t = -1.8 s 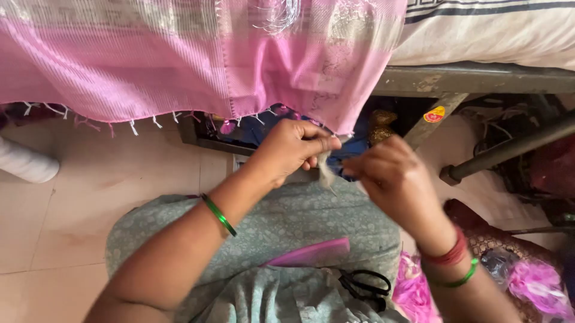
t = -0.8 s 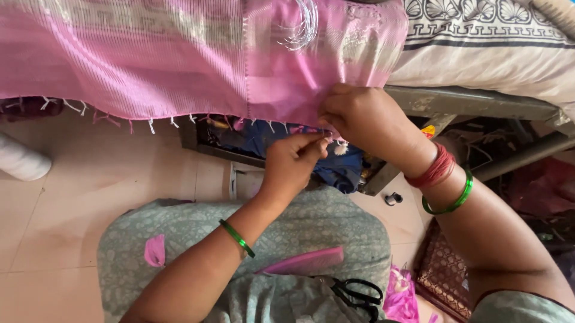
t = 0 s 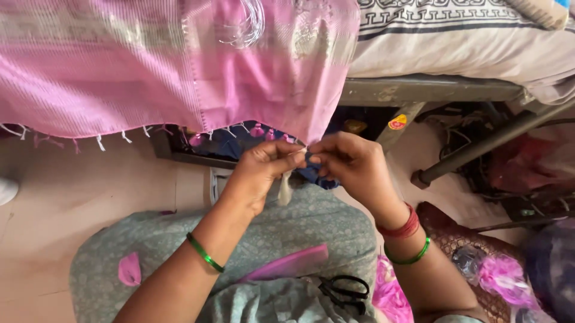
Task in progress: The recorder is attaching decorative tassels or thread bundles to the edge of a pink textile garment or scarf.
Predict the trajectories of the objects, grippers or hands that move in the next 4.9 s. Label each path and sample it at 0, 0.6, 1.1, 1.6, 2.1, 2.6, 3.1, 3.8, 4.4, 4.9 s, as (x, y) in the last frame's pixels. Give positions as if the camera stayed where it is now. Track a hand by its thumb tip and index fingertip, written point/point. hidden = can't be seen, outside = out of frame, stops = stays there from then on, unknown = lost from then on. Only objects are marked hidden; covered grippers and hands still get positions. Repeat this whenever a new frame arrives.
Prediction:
pink saree with silver border: (184, 67) (182, 63) (172, 62) (183, 63) (177, 61) (177, 65) (175, 61) (174, 62) (168, 64) (182, 64)
white thread bundle: (286, 187) (283, 186) (281, 186) (281, 189) (288, 177) (295, 167) (295, 170) (291, 172) (291, 172) (306, 156)
thin silver tying thread: (299, 152) (294, 145) (295, 145) (289, 149) (304, 144) (304, 142) (305, 141) (296, 137) (298, 141) (320, 143)
left hand: (298, 157)/(301, 150) (300, 148)/(295, 143) (294, 150)/(299, 145) (299, 149)/(294, 145) (306, 149)/(306, 144) (296, 137)/(293, 147) (300, 147)/(295, 145) (302, 154)/(300, 150) (297, 151)/(295, 151) (315, 167)/(312, 160)
right hand: (319, 157)/(316, 150) (299, 128)/(290, 127) (309, 151)/(310, 143) (298, 136)/(293, 131) (317, 142)/(317, 141) (312, 145)/(310, 144) (309, 145)/(308, 142) (314, 145)/(308, 139) (306, 156)/(306, 144) (337, 143)/(338, 145)

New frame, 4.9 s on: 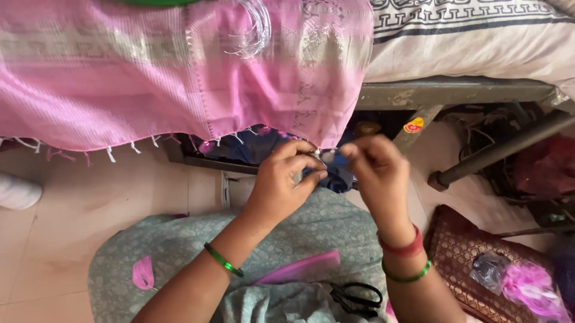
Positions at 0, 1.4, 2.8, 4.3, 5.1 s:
pink saree with silver border: (189, 72) (183, 73) (178, 78) (178, 68) (178, 68)
white thread bundle: (314, 163) (310, 179) hidden (317, 181) (318, 170)
left hand: (324, 175)/(320, 167) (310, 143)/(300, 148) (308, 157)/(303, 152) (275, 124)/(272, 129) (317, 168)/(317, 166)
right hand: (346, 149)/(348, 151) (337, 154)/(342, 157) (319, 155)/(312, 143) (346, 162)/(351, 166) (322, 196)/(319, 192)

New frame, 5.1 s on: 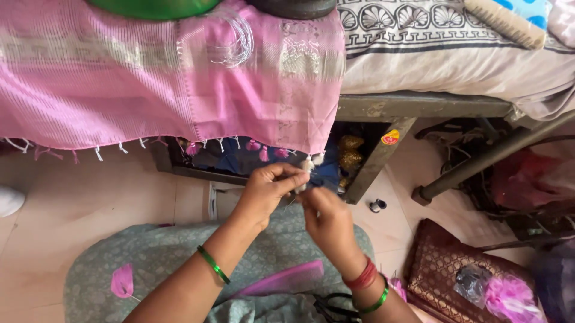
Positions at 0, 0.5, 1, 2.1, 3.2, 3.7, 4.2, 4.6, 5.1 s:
white thread bundle: (304, 179) (301, 183) (292, 155) (275, 169) (293, 157) (291, 162) (289, 169) (261, 177) (297, 188)
black-handled scissors: (334, 305) (324, 314) (364, 292) (367, 199) (344, 161) (353, 177) (325, 297) (313, 286) (313, 286)
left hand: (302, 177)/(302, 175) (299, 175)/(297, 174) (295, 154)/(289, 158) (296, 138)/(298, 132) (294, 156)/(303, 158) (293, 162)/(299, 163) (292, 153)/(303, 157) (233, 122)/(252, 127) (246, 191)/(241, 190)
right hand: (307, 204)/(305, 200) (329, 322)/(324, 311) (369, 315)/(367, 310) (374, 240)/(385, 233) (365, 193)/(369, 164) (364, 204)/(371, 189) (348, 290)/(337, 280) (279, 236)/(273, 220) (302, 183)/(305, 182)

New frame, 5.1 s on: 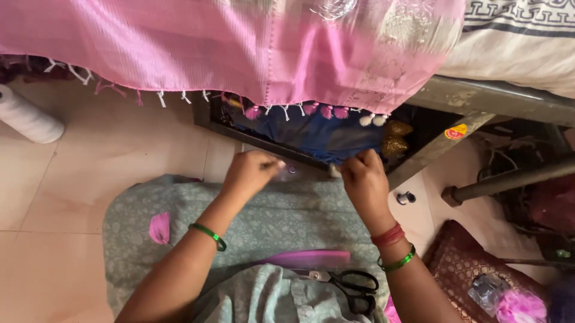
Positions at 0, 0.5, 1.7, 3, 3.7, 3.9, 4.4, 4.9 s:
pink saree with silver border: (247, 49) (247, 49) (247, 49) (247, 18) (257, 17) (258, 19) stops
white thread bundle: (334, 170) (310, 175) (435, 193) (355, 182) (359, 175) (363, 170) hidden hidden
left hand: (279, 163)/(273, 160) (292, 180)/(297, 175) (319, 149)/(314, 133) (346, 138)/(345, 142) (349, 145)/(350, 139) (349, 148)/(350, 141) stops
right hand: (341, 166)/(345, 165) (367, 153)/(369, 150) (464, 168)/(469, 159) (364, 163)/(369, 158) (371, 151)/(370, 141) (372, 151)/(367, 140) (376, 150)/(369, 138) (375, 147)/(367, 134)

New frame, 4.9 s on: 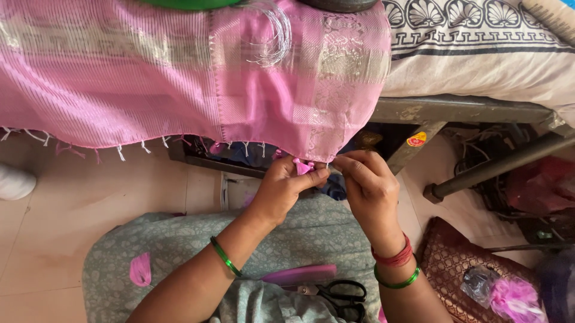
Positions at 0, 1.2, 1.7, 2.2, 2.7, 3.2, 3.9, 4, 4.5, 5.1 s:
pink saree with silver border: (201, 77) (198, 76) (202, 64) stops
white thread bundle: hidden (323, 193) (326, 191) (328, 185) (323, 192) (307, 194) (320, 187) (328, 185) (321, 187) (325, 195)
left hand: (323, 171)/(324, 166) (328, 173)/(325, 170) (338, 152)/(325, 149) (338, 152)/(352, 166) (340, 164)/(350, 177) (287, 218)/(282, 219) (337, 155)/(345, 163) (337, 153)/(352, 165) (333, 155)/(344, 161) (344, 156)/(355, 160)
right hand: (348, 167)/(337, 156) (361, 167)/(355, 159) (359, 165)/(359, 156) (361, 164)/(360, 157) (369, 156)/(370, 151) (364, 156)/(366, 153) (358, 160)/(359, 153) (357, 161)/(358, 154) (367, 154)/(370, 147) (371, 151)/(376, 151)

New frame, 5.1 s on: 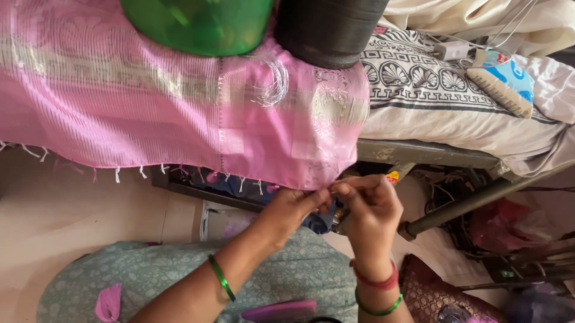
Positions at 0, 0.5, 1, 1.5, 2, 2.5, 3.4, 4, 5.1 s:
pink saree with silver border: (199, 109) (199, 114) (197, 112) (196, 107) (194, 107) (193, 115) (181, 107) (191, 107) (188, 108)
white thread bundle: (305, 227) (308, 235) (345, 177) (378, 167) (394, 178) (355, 248) (290, 206) (308, 209) (312, 218)
left hand: (322, 191)/(331, 195) (328, 194)/(331, 205) (305, 193)/(310, 207) (306, 190)/(308, 210) (304, 192)/(312, 192) (298, 208)/(304, 197) (288, 204)/(289, 206) (311, 191)/(314, 201) (305, 189)/(312, 192)
right hand: (345, 187)/(350, 187) (353, 177)/(355, 179) (435, 137)/(442, 144) (487, 131)/(495, 140) (507, 163)/(509, 166) (444, 262)/(427, 275) (299, 185)/(291, 190) (313, 207)/(299, 213) (319, 221)/(302, 226)

